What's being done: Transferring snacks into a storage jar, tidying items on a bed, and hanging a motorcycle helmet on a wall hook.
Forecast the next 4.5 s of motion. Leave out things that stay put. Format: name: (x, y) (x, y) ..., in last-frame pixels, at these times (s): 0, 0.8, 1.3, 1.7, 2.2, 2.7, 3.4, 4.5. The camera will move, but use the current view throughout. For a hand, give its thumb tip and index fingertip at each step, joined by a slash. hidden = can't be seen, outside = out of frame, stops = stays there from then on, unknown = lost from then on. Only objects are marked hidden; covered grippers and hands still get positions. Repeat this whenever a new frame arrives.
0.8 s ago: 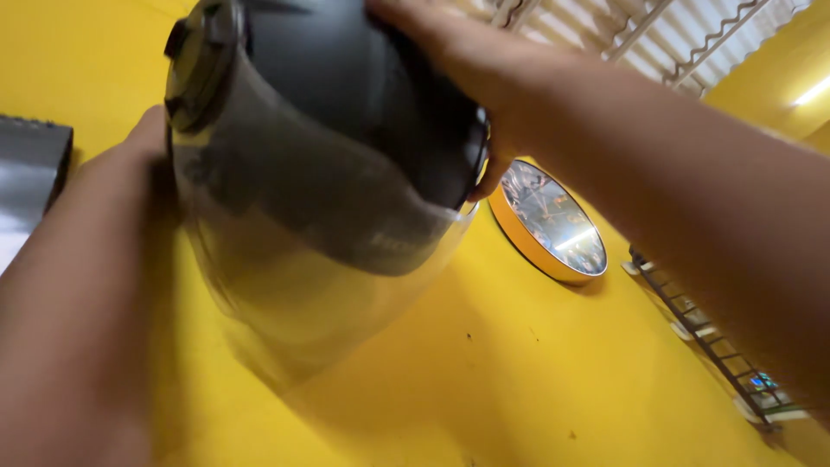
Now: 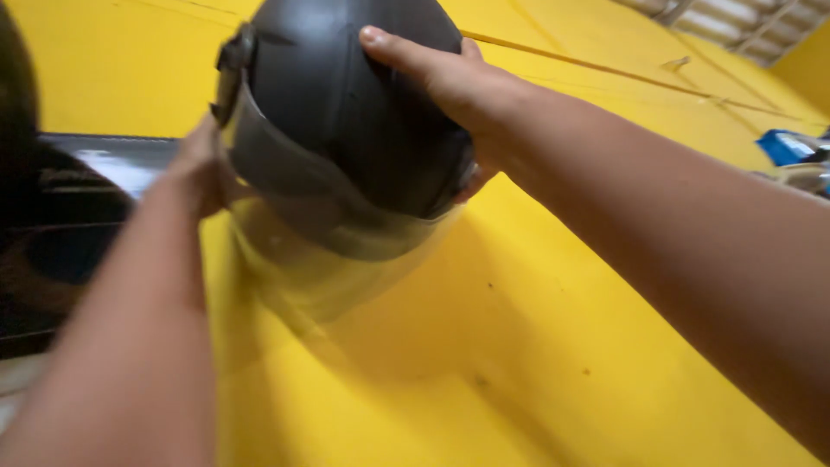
matte black helmet with clear visor: (344, 136) (323, 149) (312, 158) (310, 154) (314, 163) (306, 164) (292, 144) (284, 149)
left hand: (226, 104)/(253, 129) (186, 158)/(235, 150) (181, 193)/(220, 161) (176, 200)/(215, 194) (177, 194)/(238, 199) (171, 182)/(220, 188) (117, 195)/(155, 216) (210, 323)/(226, 351)
right hand: (341, 18)/(445, 38) (345, 86)/(417, 37) (327, 124)/(400, 34) (321, 185)/(416, 53) (325, 222)/(426, 77) (312, 215)/(435, 93) (309, 228)/(432, 125) (495, 324)/(494, 322)

